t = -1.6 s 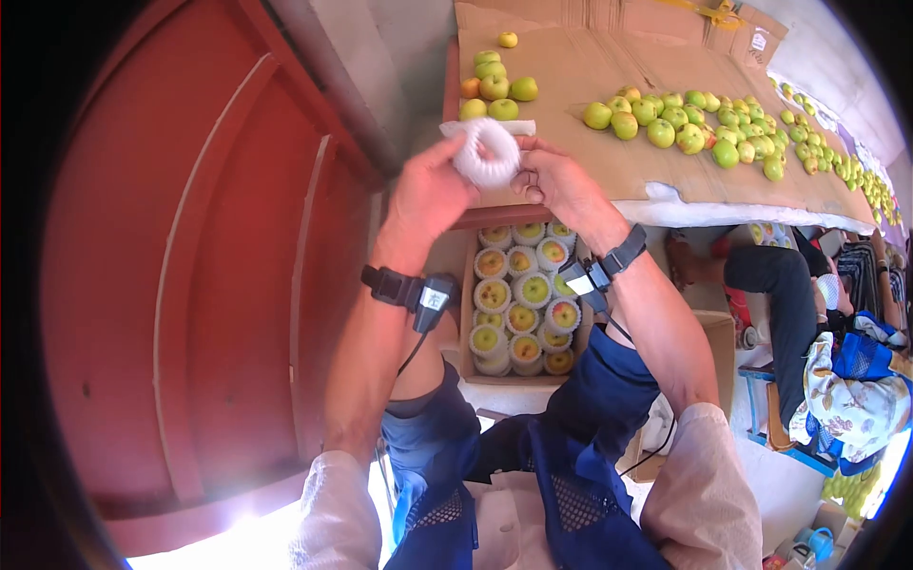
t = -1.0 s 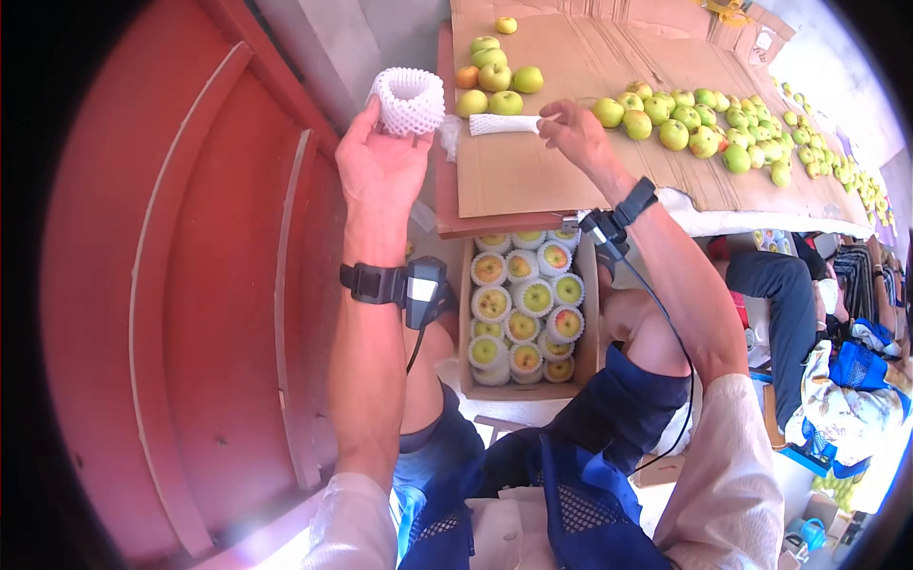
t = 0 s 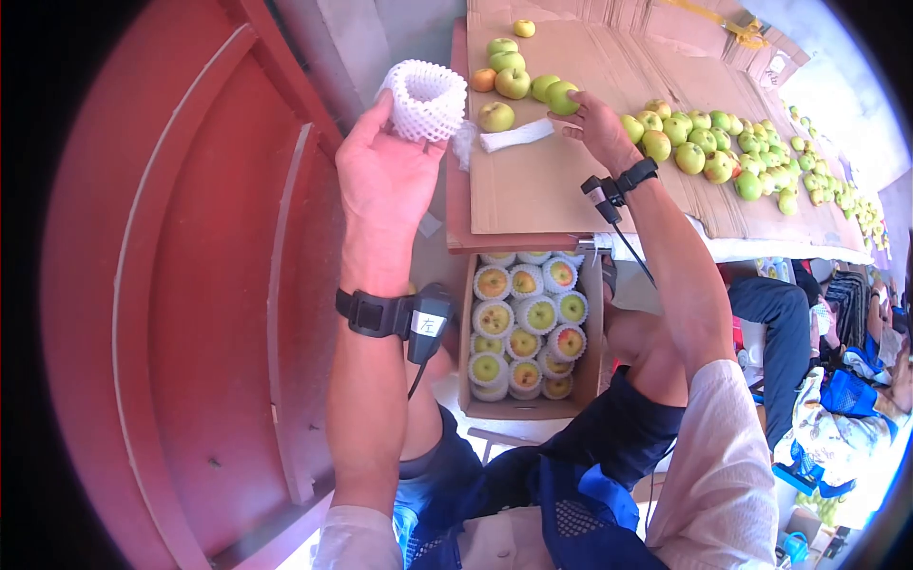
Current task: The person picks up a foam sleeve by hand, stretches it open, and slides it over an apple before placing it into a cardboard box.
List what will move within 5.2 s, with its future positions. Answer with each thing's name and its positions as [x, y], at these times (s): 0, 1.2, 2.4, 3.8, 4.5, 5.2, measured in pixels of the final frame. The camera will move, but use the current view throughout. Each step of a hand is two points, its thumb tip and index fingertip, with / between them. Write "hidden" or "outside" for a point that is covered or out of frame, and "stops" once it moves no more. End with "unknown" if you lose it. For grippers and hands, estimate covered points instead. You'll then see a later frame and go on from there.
white foam net sleeve: [424, 100] [543, 150] [575, 185] [566, 181] [568, 179] [573, 174]
green apple: [562, 97] [580, 201] [580, 201] [571, 184] [572, 178] [578, 175]
left hand: [382, 95]/[405, 78] [510, 127]/[538, 122] [562, 158]/[567, 154] [545, 161]/[547, 173] [535, 159]/[547, 159] [535, 158]/[547, 164]
right hand: [569, 94]/[558, 96] [592, 125]/[548, 132] [600, 159]/[586, 162] [585, 153]/[583, 157] [591, 143]/[586, 148] [601, 139]/[589, 140]

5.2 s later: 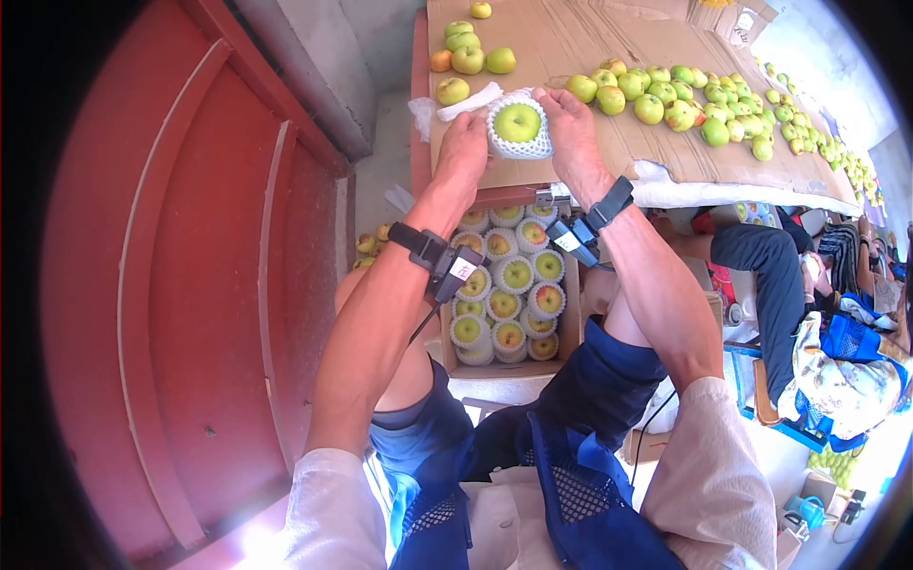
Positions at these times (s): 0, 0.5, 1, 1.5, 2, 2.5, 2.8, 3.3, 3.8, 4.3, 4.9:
white foam net sleeve: [518, 127] [519, 124] [513, 127] [504, 134] [512, 204] [512, 323] [506, 330] stops
green apple: [518, 124] [520, 121] [515, 123] [504, 132] [516, 208] [508, 323] stops
left hand: [479, 117]/[494, 122] [482, 113]/[503, 116] [478, 110]/[501, 115] [462, 117]/[482, 121] [477, 165]/[481, 176] [470, 146]/[471, 152] [467, 144]/[465, 149] [465, 147]/[463, 141] [395, 113]/[394, 109] [380, 108]/[384, 106] [381, 101]/[387, 98]
right hand: [539, 91]/[530, 95] [552, 80]/[541, 84] [545, 94]/[533, 100] [503, 149]/[527, 104] [506, 234]/[516, 176] [508, 337]/[503, 305] [499, 340]/[491, 316] [501, 336]/[492, 320] [500, 322]/[499, 298] [488, 139]/[486, 127] [489, 112]/[481, 97]

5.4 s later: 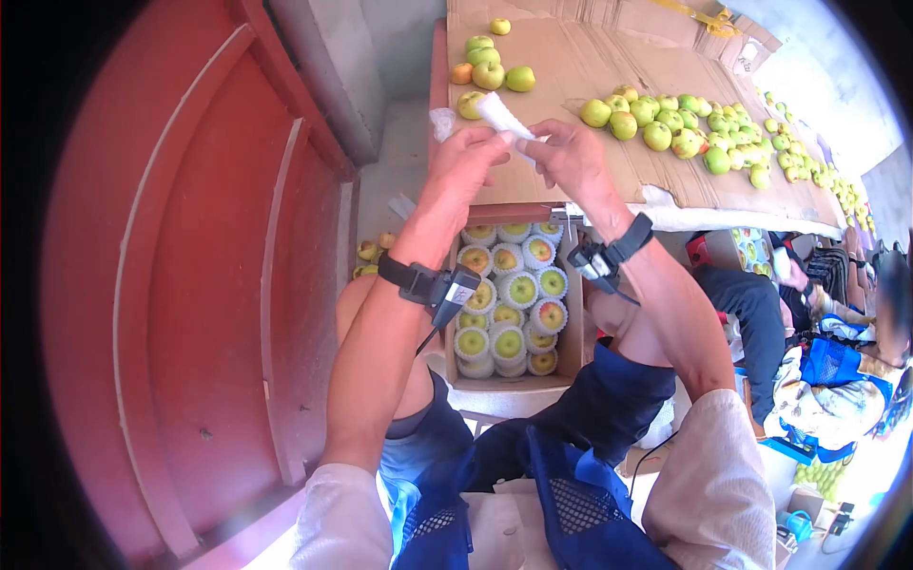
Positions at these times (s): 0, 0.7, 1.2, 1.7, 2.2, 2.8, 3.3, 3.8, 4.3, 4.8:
white foam net sleeve: [506, 123] [540, 145] [541, 145] [558, 150] [569, 160] [549, 162] [558, 163] [562, 164] [563, 167] [542, 156]
left hand: [507, 136]/[503, 136] [524, 140]/[530, 134] [525, 146]/[530, 141] [528, 163]/[545, 145] [558, 180]/[558, 147] [529, 151]/[538, 145] [535, 149]/[543, 141] [531, 148]/[540, 143] [534, 153]/[546, 149] [526, 149]/[527, 144]
right hand: [520, 144]/[525, 144] [572, 152]/[562, 169] [568, 156]/[568, 157] [583, 149]/[556, 155] [573, 155]/[562, 147] [572, 156]/[557, 153] [593, 147]/[572, 149] [601, 144]/[576, 142] [598, 148]/[573, 147] [572, 149]/[576, 144]

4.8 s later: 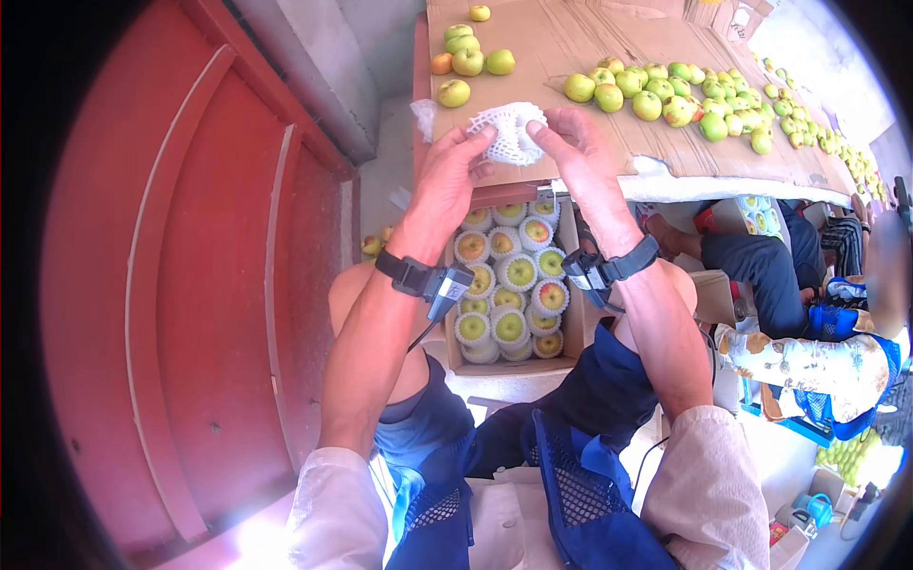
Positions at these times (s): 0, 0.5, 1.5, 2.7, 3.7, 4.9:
white foam net sleeve: [508, 134] [528, 144] [510, 154] [510, 143] [468, 134] [421, 118]
left hand: [490, 129]/[494, 124] [513, 141]/[503, 124] [502, 134]/[502, 119] [486, 125]/[503, 112] [431, 129]/[449, 112] [382, 119]/[397, 103]
right hand: [537, 123]/[545, 118] [544, 139]/[552, 130] [526, 149]/[533, 133] [539, 128]/[531, 136] [516, 119]/[505, 133] [580, 95]/[580, 75]

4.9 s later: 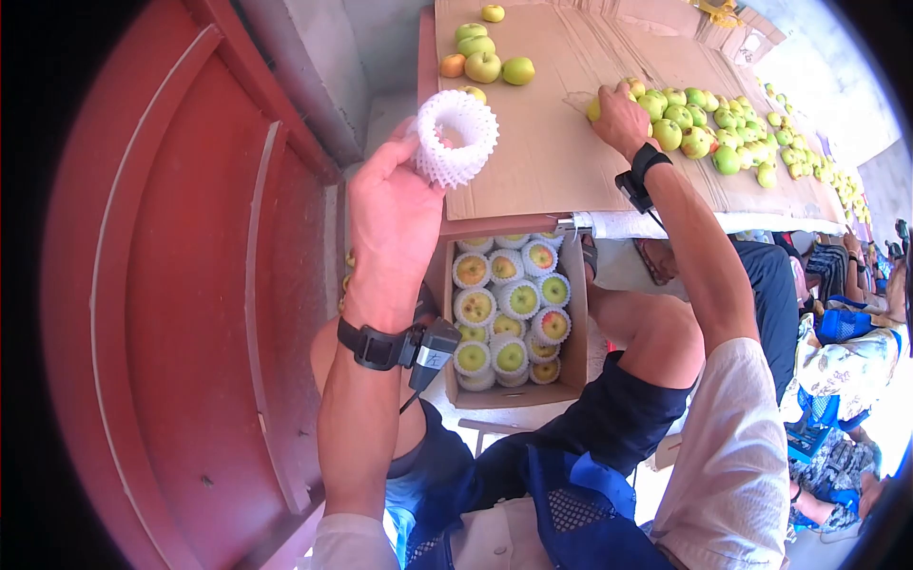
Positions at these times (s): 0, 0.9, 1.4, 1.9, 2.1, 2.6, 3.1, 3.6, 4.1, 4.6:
white foam net sleeve: [455, 138] [448, 131] [454, 131] [457, 130] [461, 131] [471, 135] [522, 153] [570, 153] [564, 160] [548, 174]
yellow-green apple: [602, 110] [600, 129] [565, 161] [548, 171] stops
left hand: [408, 135]/[423, 114] [402, 132]/[422, 108] [414, 131]/[432, 109] [417, 126]/[434, 105] [417, 127]/[436, 106] [429, 128]/[449, 109] [479, 134]/[499, 113] [539, 136]/[546, 119] [543, 138]/[547, 143] [519, 161]/[527, 166]
right hand: [605, 118]/[606, 96] [632, 121]/[591, 118] [568, 160]/[568, 145] [537, 192]/[561, 156] [537, 193]/[562, 153] [542, 173]/[561, 149] [572, 131]/[536, 149] [616, 125]/[590, 126] [579, 140]/[575, 144] [563, 146]/[562, 156]

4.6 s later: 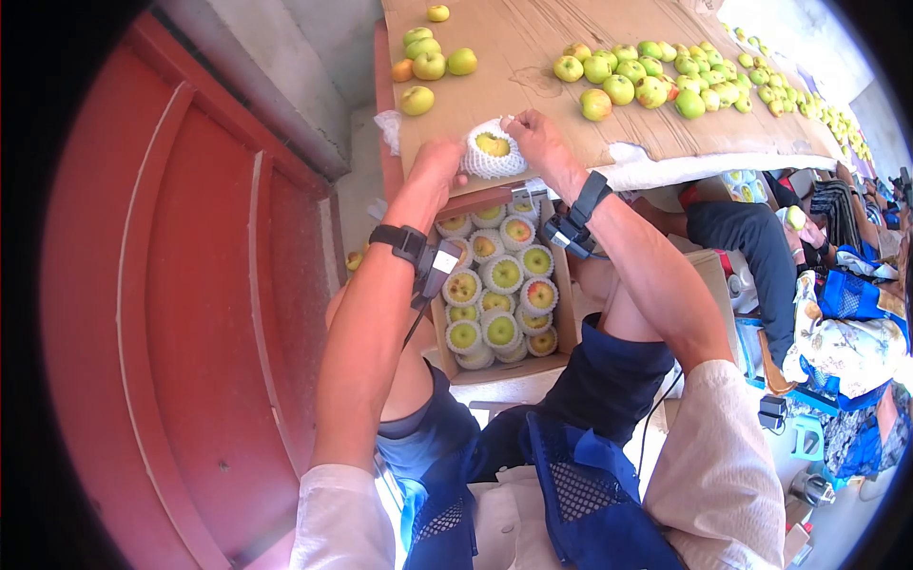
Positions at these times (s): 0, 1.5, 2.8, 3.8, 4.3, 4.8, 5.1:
white foam net sleeve: [494, 150] [485, 136] [476, 138] [498, 228] [517, 271] [531, 297] [503, 268]
yellow-green apple: [492, 148] [484, 131] [475, 129] [506, 218] [522, 263] [534, 289] [507, 259]
left hand: [463, 143]/[472, 146] [455, 133]/[468, 125] [446, 131]/[456, 116] [483, 197]/[495, 191] [453, 166]/[462, 158] [398, 139]/[411, 129] [397, 133]/[406, 121]
right hand: [501, 121]/[506, 130] [502, 99]/[503, 105] [508, 81]/[498, 95] [497, 242]/[504, 194] [513, 284]/[520, 241] [527, 304]/[532, 269] [500, 278]/[508, 239]

